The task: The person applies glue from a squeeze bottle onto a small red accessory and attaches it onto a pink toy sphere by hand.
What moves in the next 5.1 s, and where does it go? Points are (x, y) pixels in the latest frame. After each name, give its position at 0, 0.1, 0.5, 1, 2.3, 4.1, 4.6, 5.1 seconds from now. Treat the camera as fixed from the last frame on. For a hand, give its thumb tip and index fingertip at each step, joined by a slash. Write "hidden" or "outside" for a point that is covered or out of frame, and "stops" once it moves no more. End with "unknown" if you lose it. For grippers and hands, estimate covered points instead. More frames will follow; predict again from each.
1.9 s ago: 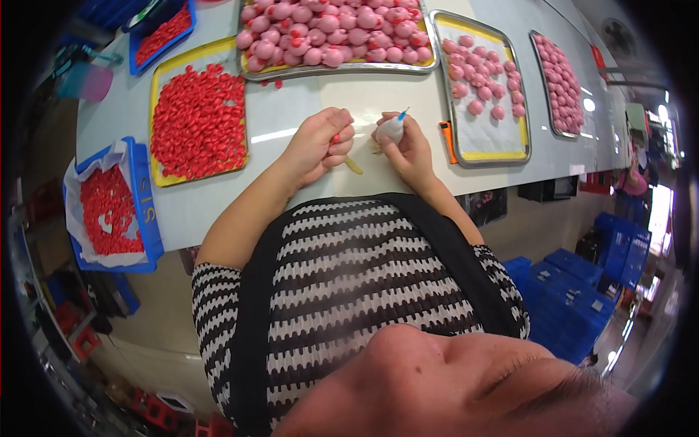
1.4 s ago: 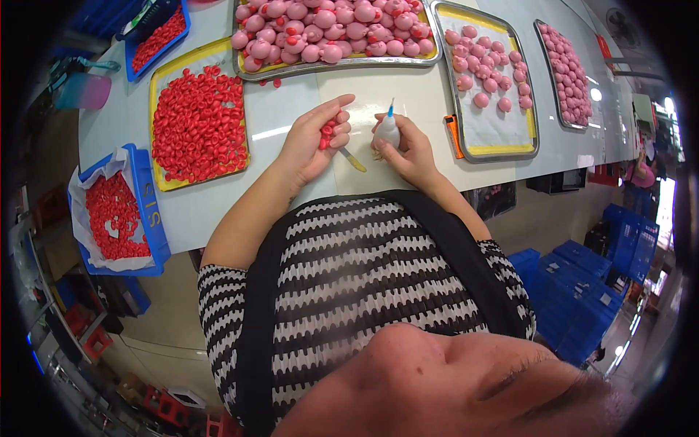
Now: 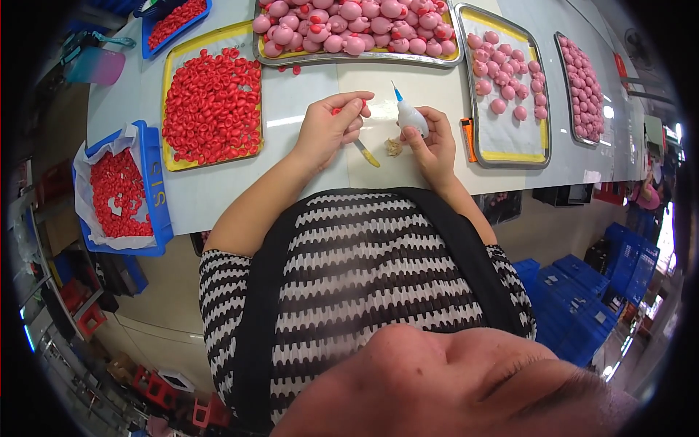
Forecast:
white glue bottle with blue nozzle: (411, 118) (412, 118) (420, 120) (425, 130) (419, 116) (403, 118) stops
orange utility knife: (469, 140) (469, 140) (469, 140) (469, 140) (469, 140) (434, 122) stops
left hand: (361, 101)/(372, 98) (362, 100)/(372, 98) (366, 103)/(374, 97) (361, 107)/(364, 93) stops
right hand: (405, 131)/(412, 111) (405, 130)/(414, 111) (412, 130)/(421, 114) (416, 133)/(428, 122) (413, 122)/(429, 109) (440, 114)/(427, 130) stops

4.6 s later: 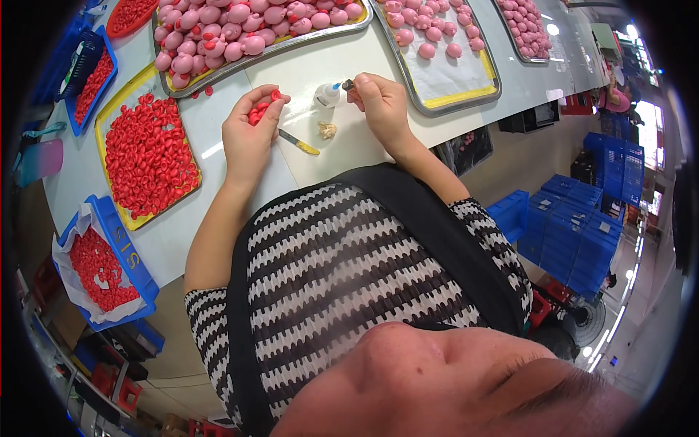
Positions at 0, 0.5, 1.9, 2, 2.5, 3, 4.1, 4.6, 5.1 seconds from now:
white glue bottle with blue nozzle: (327, 96) (327, 96) (327, 96) (327, 96) (328, 91) (344, 80) (376, 78) (346, 99) (352, 110)
orange utility knife: (356, 87) (356, 87) (361, 96) (365, 112) (381, 102) (398, 91) stops
right hand: (359, 76)/(351, 98) (361, 75)/(351, 98) (362, 99)/(363, 90) (362, 116)/(365, 100) (330, 101)/(337, 81) (340, 90)/(343, 84) (368, 88)/(373, 75) (346, 112)/(352, 89) (342, 118)/(353, 100)

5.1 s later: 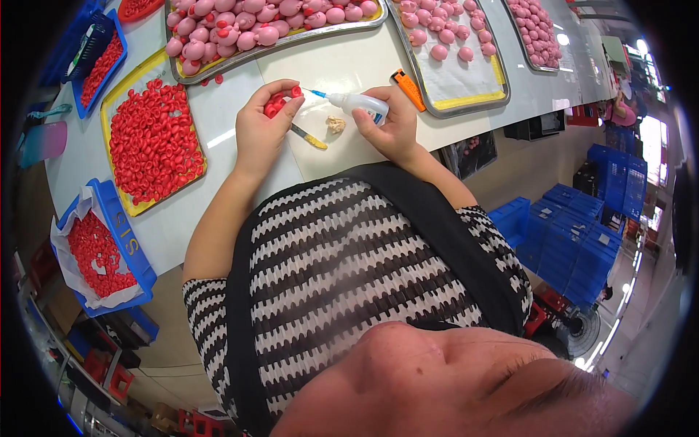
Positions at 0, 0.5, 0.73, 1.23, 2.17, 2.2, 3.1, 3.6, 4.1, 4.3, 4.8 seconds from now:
white glue bottle with blue nozzle: (363, 106) (360, 107) (359, 106) (359, 106) (362, 107) (362, 107) (362, 107) (364, 104) (366, 80) (359, 75) (357, 78)
right hand: (352, 114)/(364, 96) (347, 114)/(361, 97) (347, 114)/(361, 97) (346, 113)/(360, 96) (350, 113)/(361, 98) (351, 113)/(362, 98) (351, 112)/(361, 99) (354, 107)/(364, 95) (359, 90)/(369, 72) (353, 84)/(363, 60) (434, 56)/(445, 44)

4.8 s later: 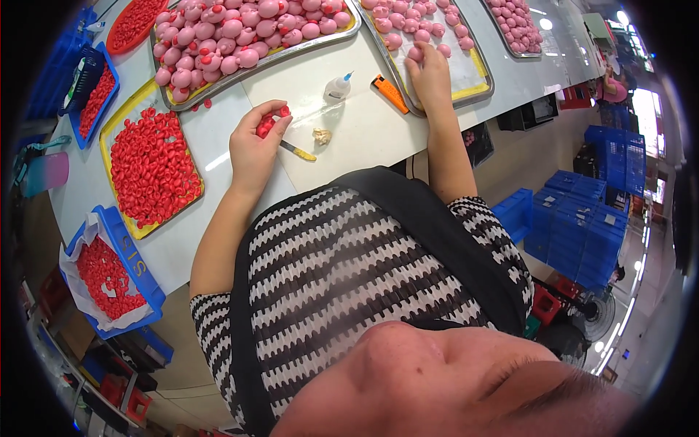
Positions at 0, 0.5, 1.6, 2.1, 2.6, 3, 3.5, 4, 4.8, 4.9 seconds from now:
handful of small red accessories: (264, 127) (275, 133) (276, 138) (276, 138) (276, 136) (280, 138) (265, 132) (270, 144) stops
pink toy sphere: (415, 54) (327, 121) (313, 134) (313, 135) (314, 127) (318, 123) (300, 111) (256, 78) stops
small red accessory: (284, 111) (298, 120) (303, 140) (303, 140) (303, 128) (305, 124) (290, 117) hidden hidden hidden
left hand: (288, 119)/(281, 105) (300, 128)/(296, 115) (302, 140)/(298, 140) (301, 140)/(298, 139) (300, 135)/(297, 126) (306, 134)/(303, 118) (285, 117)/(291, 117) (277, 122)/(291, 115) (276, 114)/(285, 107) (273, 112)/(286, 110)
right hand: (410, 57)/(420, 43) (334, 133)/(324, 110) (319, 131)/(303, 125) (319, 132)/(303, 125) (322, 136)/(309, 117) (324, 136)/(313, 112) (327, 128)/(318, 105) (355, 106)/(354, 101) (333, 128)/(331, 116) (345, 115)/(346, 100)

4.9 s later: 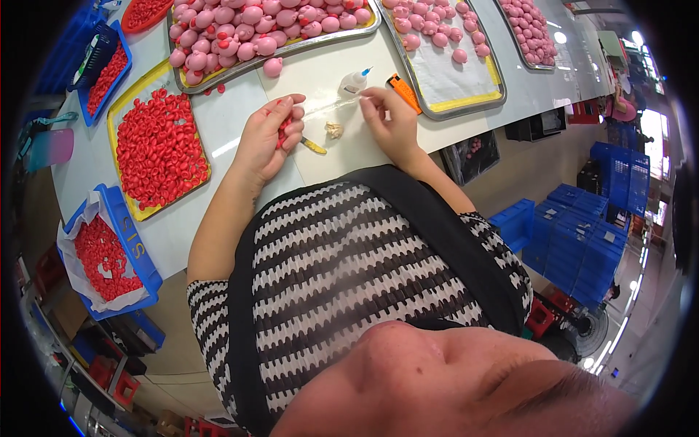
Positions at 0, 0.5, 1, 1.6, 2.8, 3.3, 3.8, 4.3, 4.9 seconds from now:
white glue bottle with blue nozzle: (352, 85) (347, 97) (341, 104) (349, 103) (357, 102) (366, 109) (362, 114) stops
handful of small red accessories: (284, 132) (293, 139) (280, 119) (275, 117) (274, 115) (279, 117) (282, 118) stops
left hand: (288, 101)/(302, 100) (299, 101)/(320, 106) (303, 105)/(314, 98) (297, 105)/(306, 93) (295, 102)/(301, 94) (306, 113)/(301, 101) (309, 115)/(302, 103) stops
right hand: (360, 110)/(363, 96) (350, 108)/(354, 87) (343, 117)/(339, 97) (348, 114)/(344, 95) (352, 111)/(354, 95) (357, 113)/(362, 104) (350, 121)/(361, 107) stops

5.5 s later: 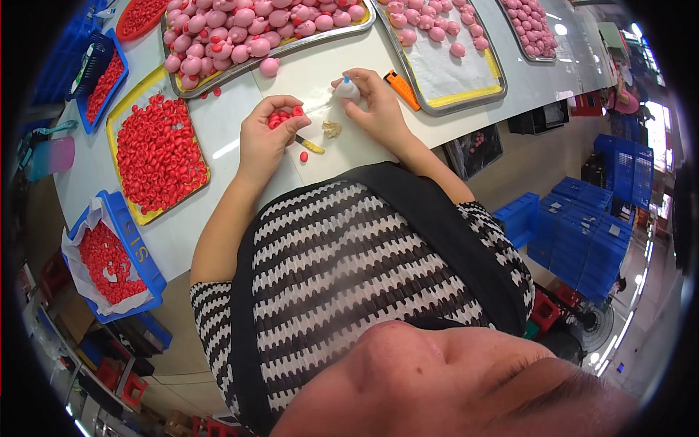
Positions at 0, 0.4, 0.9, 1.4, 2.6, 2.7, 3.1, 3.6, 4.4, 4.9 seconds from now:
handful of small red accessories: (278, 119) (284, 122) (284, 123) (289, 127) (299, 138) (298, 139) (296, 134) (295, 136) (295, 134) (283, 129)
pink toy sphere: (406, 37) (406, 37) (419, 51) (381, 119) (331, 143) (330, 144) (335, 133) (338, 132) (336, 131) (294, 92)
small red accessory: (297, 111) (304, 116) (305, 117) (309, 123) (319, 144) (318, 145) (321, 131) (324, 128) (321, 128) (290, 103)
left hand: (304, 117)/(297, 104) (310, 124)/(306, 109) (312, 125)/(308, 110) (315, 131)/(312, 115) (329, 159)/(314, 136) (328, 159)/(314, 136) (324, 142)/(320, 127) (321, 138)/(323, 124) (323, 134)/(320, 128) (284, 100)/(299, 107)
right hand: (344, 102)/(347, 76) (416, 35)/(419, 26) (421, 54)/(420, 40) (394, 126)/(378, 100) (336, 159)/(327, 132) (336, 160)/(328, 132) (335, 148)/(337, 124) (336, 144)/(344, 123) (337, 140)/(334, 119) (346, 131)/(343, 108)

